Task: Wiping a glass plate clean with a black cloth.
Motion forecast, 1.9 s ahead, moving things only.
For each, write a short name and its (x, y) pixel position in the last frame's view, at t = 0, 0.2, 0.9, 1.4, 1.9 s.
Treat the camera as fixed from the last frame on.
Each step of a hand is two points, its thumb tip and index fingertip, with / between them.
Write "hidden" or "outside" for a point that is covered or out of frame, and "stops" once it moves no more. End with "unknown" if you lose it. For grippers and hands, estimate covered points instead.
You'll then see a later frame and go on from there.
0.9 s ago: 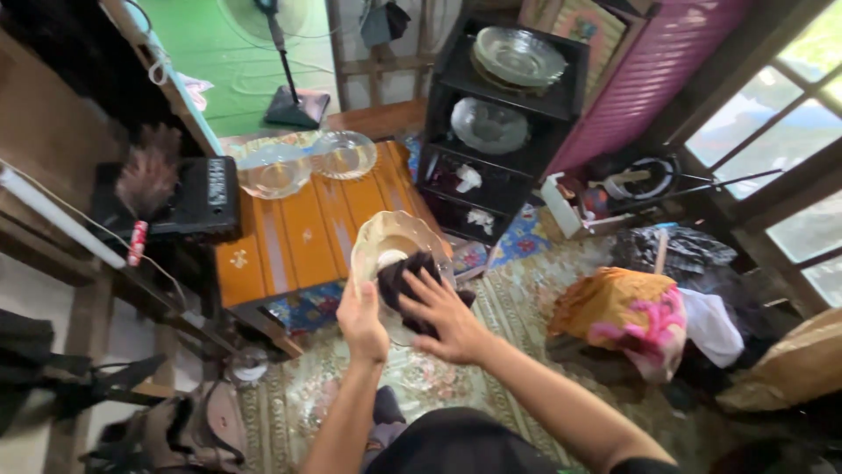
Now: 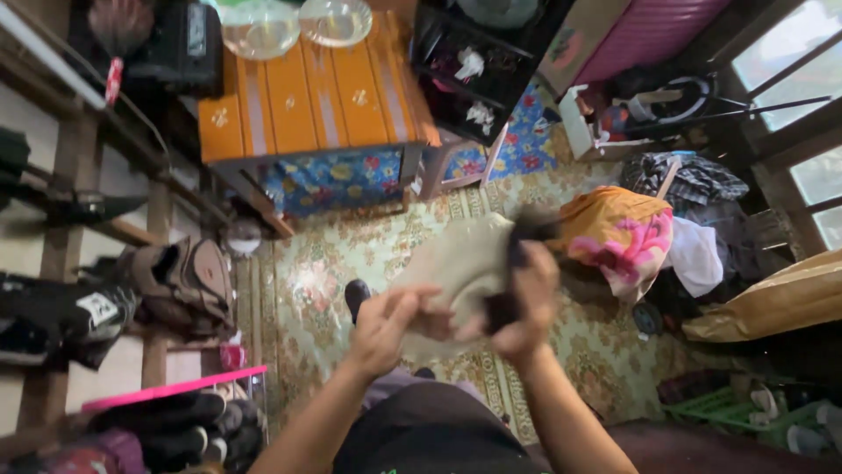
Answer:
clear glass plate: (460, 283) (431, 265) (385, 192) (252, 163) (238, 168)
black cloth: (518, 267) (427, 271) (386, 217) (410, 177) (410, 195)
left hand: (413, 299)/(434, 295) (398, 280)/(419, 290) (389, 218)/(387, 199) (275, 192)/(275, 173) (236, 183)/(240, 168)
right hand: (475, 321)/(510, 265) (416, 335)/(424, 279) (419, 192)/(395, 204) (416, 169)/(411, 170) (414, 187)/(410, 187)

